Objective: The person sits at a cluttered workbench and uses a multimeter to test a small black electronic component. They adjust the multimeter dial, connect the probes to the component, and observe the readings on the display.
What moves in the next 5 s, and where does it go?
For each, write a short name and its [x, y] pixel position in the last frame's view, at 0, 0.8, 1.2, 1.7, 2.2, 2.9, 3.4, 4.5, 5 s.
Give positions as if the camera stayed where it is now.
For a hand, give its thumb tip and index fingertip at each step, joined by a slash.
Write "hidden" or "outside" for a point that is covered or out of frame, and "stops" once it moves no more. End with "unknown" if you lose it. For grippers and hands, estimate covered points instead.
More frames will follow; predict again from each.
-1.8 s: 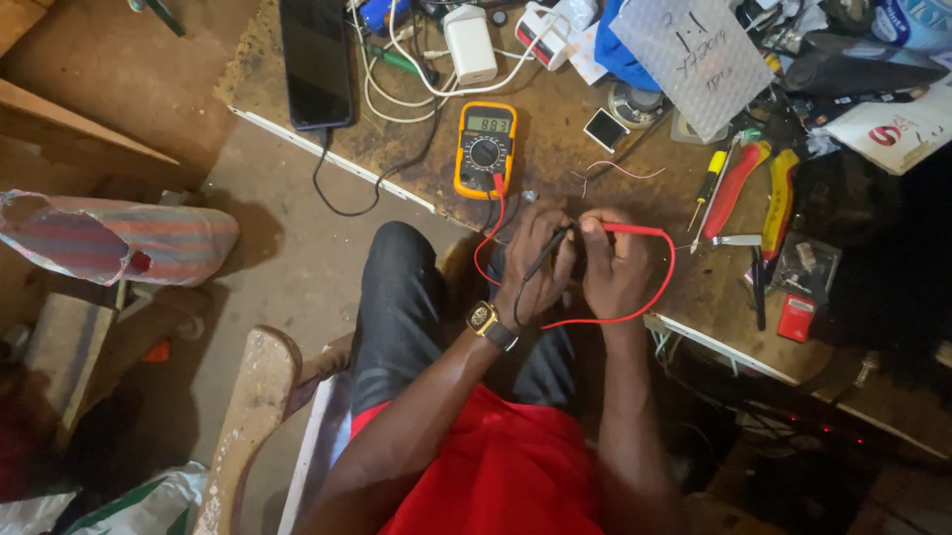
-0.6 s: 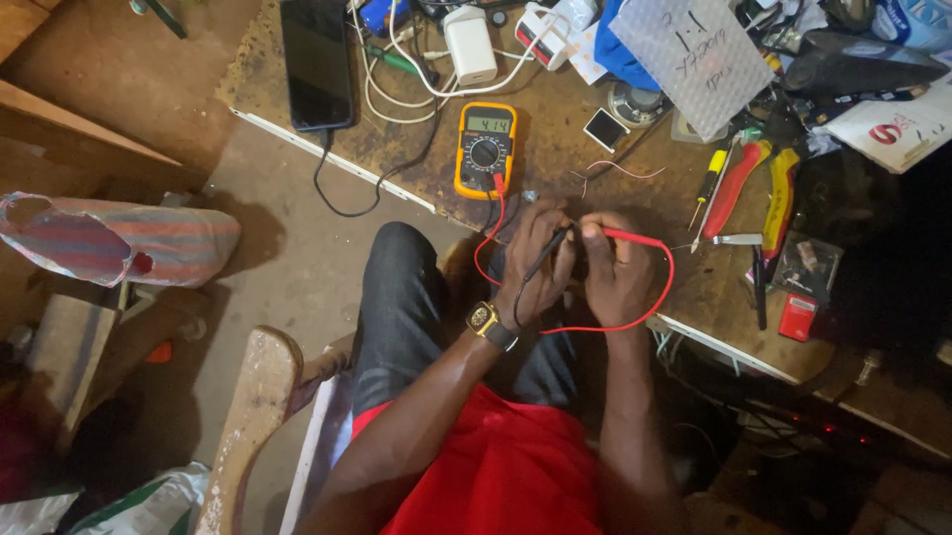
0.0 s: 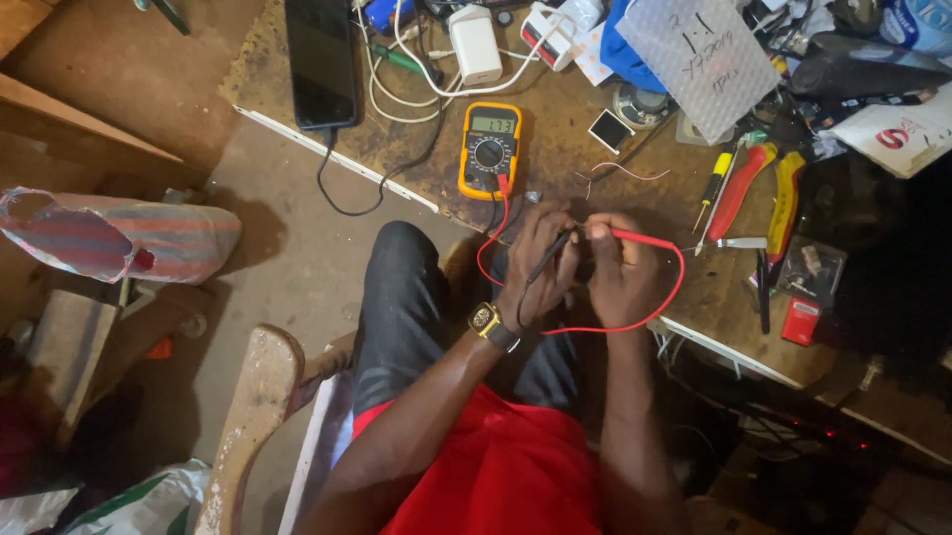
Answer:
orange digital multimeter: [489, 150] [489, 150] [489, 150] [489, 150] [489, 150] [489, 150] [489, 150] [521, 177] [531, 178]
red test probe with lead: [641, 238] [631, 236] [651, 254] [616, 263] [678, 276] [735, 281] [584, 246] hidden [514, 124]
black test probe with lead: [549, 256] [548, 254] [546, 256] [572, 274] [629, 305] [687, 291] [575, 254] hidden [503, 124]
small black battery with green label: [585, 259] [582, 258] [599, 273] [583, 269] [594, 217] [700, 179] stops
left hand: [574, 236]/[572, 224] [573, 235]/[571, 222] [573, 236]/[572, 223] [592, 251]/[597, 226] [645, 264]/[660, 230] [700, 231]/[706, 209] [582, 269]/[581, 254] [500, 122]/[511, 137] [504, 124]/[557, 139]
right hand: [597, 223]/[590, 220] [589, 225]/[588, 222] [616, 238]/[612, 225] [591, 239]/[598, 222] [643, 253]/[651, 242] [717, 251]/[745, 242] [571, 257]/[572, 221] [489, 224]/[546, 159] [505, 216]/[547, 173]

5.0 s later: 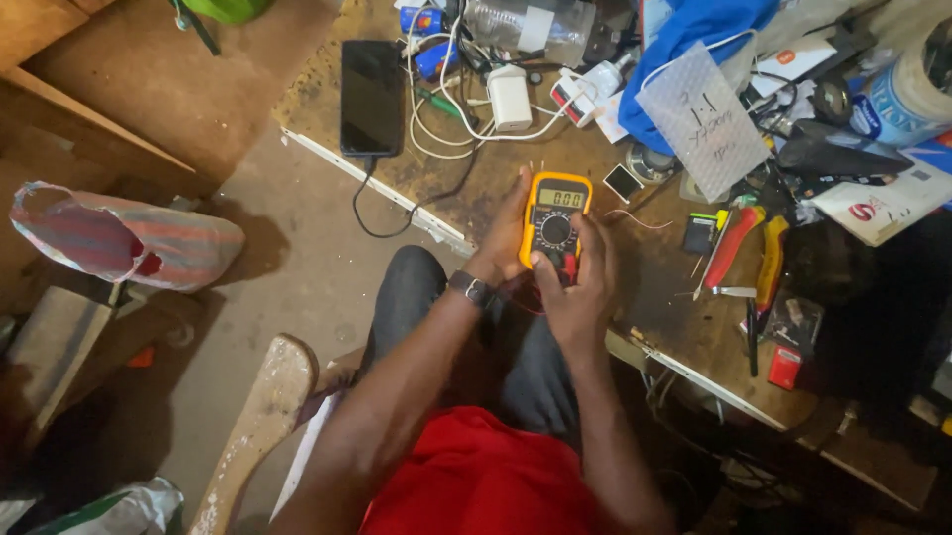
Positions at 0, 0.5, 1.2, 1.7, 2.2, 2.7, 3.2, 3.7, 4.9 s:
orange digital multimeter: [555, 223] [550, 235] [551, 236] [550, 237] [553, 235] [553, 235] [553, 235] [533, 240] [514, 221]
black test probe with lead: [531, 174] [538, 183] [539, 184] [540, 184] [543, 183] [543, 183] [544, 183] hidden [553, 220]
left hand: [534, 175]/[577, 192] [522, 183]/[576, 207] [531, 188]/[571, 211] [530, 185]/[572, 211] [534, 185]/[576, 211] [539, 181]/[577, 212] [535, 186]/[575, 213] [493, 190]/[564, 210] [507, 156]/[550, 180]
right hand: [532, 255]/[574, 220] [547, 255]/[564, 245] [549, 245]/[561, 259] [548, 252]/[558, 248] [557, 238]/[562, 254] [554, 259]/[566, 248] [549, 251]/[564, 253] [535, 299]/[577, 268] [570, 222]/[559, 198]

